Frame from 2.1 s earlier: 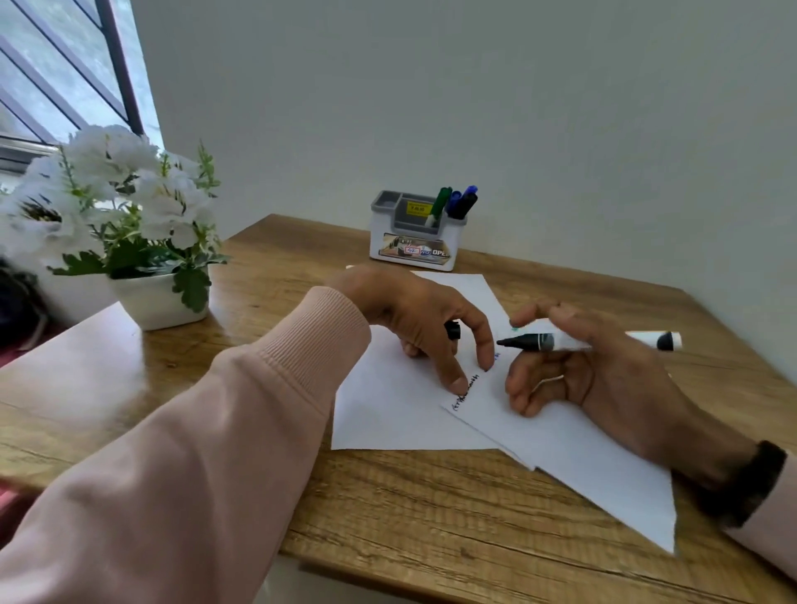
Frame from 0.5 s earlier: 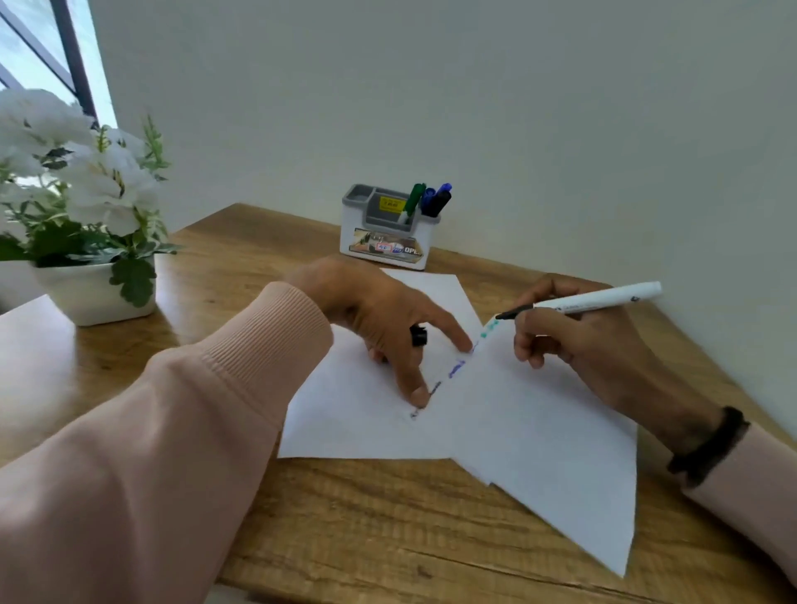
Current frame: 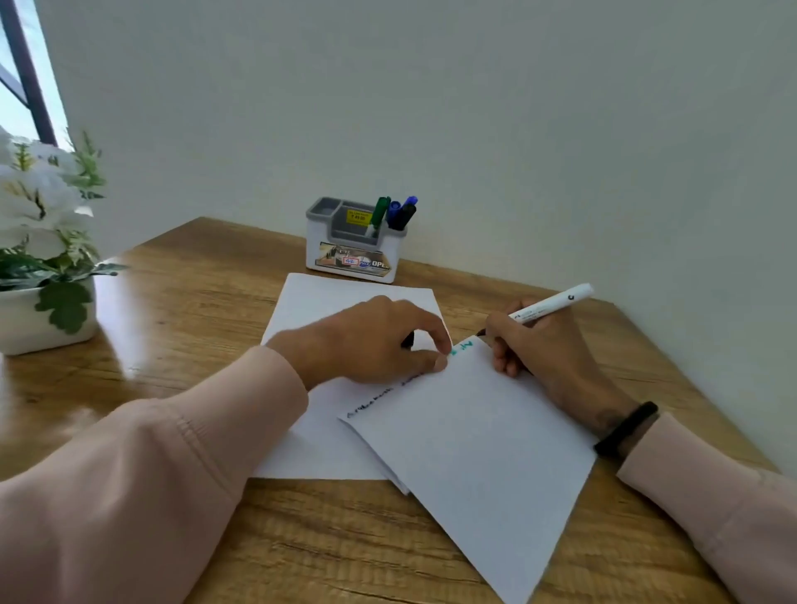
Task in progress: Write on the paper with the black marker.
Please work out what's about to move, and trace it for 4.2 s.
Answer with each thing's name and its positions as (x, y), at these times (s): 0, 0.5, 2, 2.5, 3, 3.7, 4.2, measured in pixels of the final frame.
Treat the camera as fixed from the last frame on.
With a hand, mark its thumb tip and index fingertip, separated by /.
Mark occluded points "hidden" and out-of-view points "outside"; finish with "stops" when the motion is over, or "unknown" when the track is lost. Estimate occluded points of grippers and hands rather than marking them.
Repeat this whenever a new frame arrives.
white marker with black tip: (540, 309) (527, 313) (533, 308) (579, 297) (537, 343) (522, 343) (511, 340)
black marker cap: (408, 340) (415, 351) (414, 352) (411, 349) (416, 296) (431, 308) (440, 312)
left hand: (450, 358)/(454, 349) (456, 354)/(468, 341) (453, 356)/(464, 341) (454, 354)/(460, 342) (422, 283)/(440, 270) (438, 322)/(455, 284) (427, 317)/(472, 284)
right hand: (490, 327)/(496, 338) (487, 328)/(498, 344) (489, 327)/(497, 342) (521, 305)/(522, 311) (501, 298)/(503, 295) (501, 291)/(479, 326) (490, 295)/(471, 323)

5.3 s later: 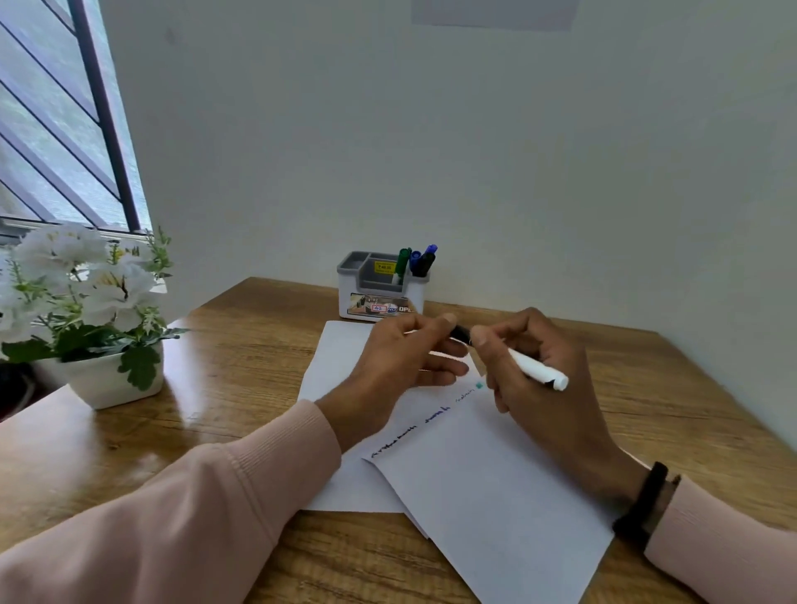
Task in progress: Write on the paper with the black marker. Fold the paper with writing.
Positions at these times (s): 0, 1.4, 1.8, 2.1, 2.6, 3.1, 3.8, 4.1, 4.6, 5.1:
white marker with black tip: (518, 362) (372, 275) (377, 271) (380, 272) (385, 267) (389, 274) stops
black marker cap: (458, 334) (366, 267) (357, 257) (366, 251) (386, 251) (390, 261) stops
folded paper with writing: (498, 489) (498, 489) (498, 489) (498, 489) (498, 489) (488, 456) (453, 452) (492, 490) (491, 517) (509, 503)
blank white paper sheet: (380, 408) (380, 408) (380, 408) (380, 408) (380, 408) (380, 408) (380, 408) (380, 408) (399, 468) (451, 523)
left hand: (451, 316)/(455, 333) (373, 270)/(364, 253) (366, 260)/(355, 247) (370, 264)/(363, 235) (386, 298)/(377, 233) (386, 287)/(394, 244) (403, 401)/(395, 369) (409, 414)/(407, 381) (404, 402)/(411, 369) (367, 405)/(393, 387)
right hand: (479, 328)/(490, 343) (468, 352)/(482, 375) (465, 359)/(477, 379) (465, 360)/(477, 378) (462, 373)/(468, 381) (474, 395)/(453, 406) (466, 426)/(473, 393) (513, 491)/(513, 450) (518, 513)/(512, 455) (536, 500)/(531, 441)

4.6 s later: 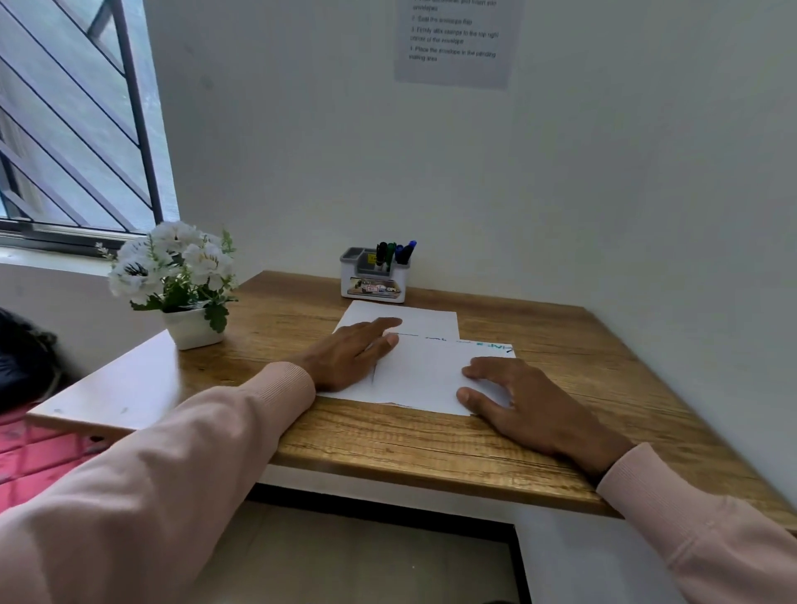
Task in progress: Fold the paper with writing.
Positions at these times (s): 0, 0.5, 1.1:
blank white paper sheet: (394, 342) (423, 380) (446, 400)
left hand: (394, 337)/(397, 322) (368, 345)/(386, 336) (408, 371)/(382, 316)
right hand: (463, 390)/(463, 368) (475, 386)/(476, 362) (439, 360)/(449, 343)

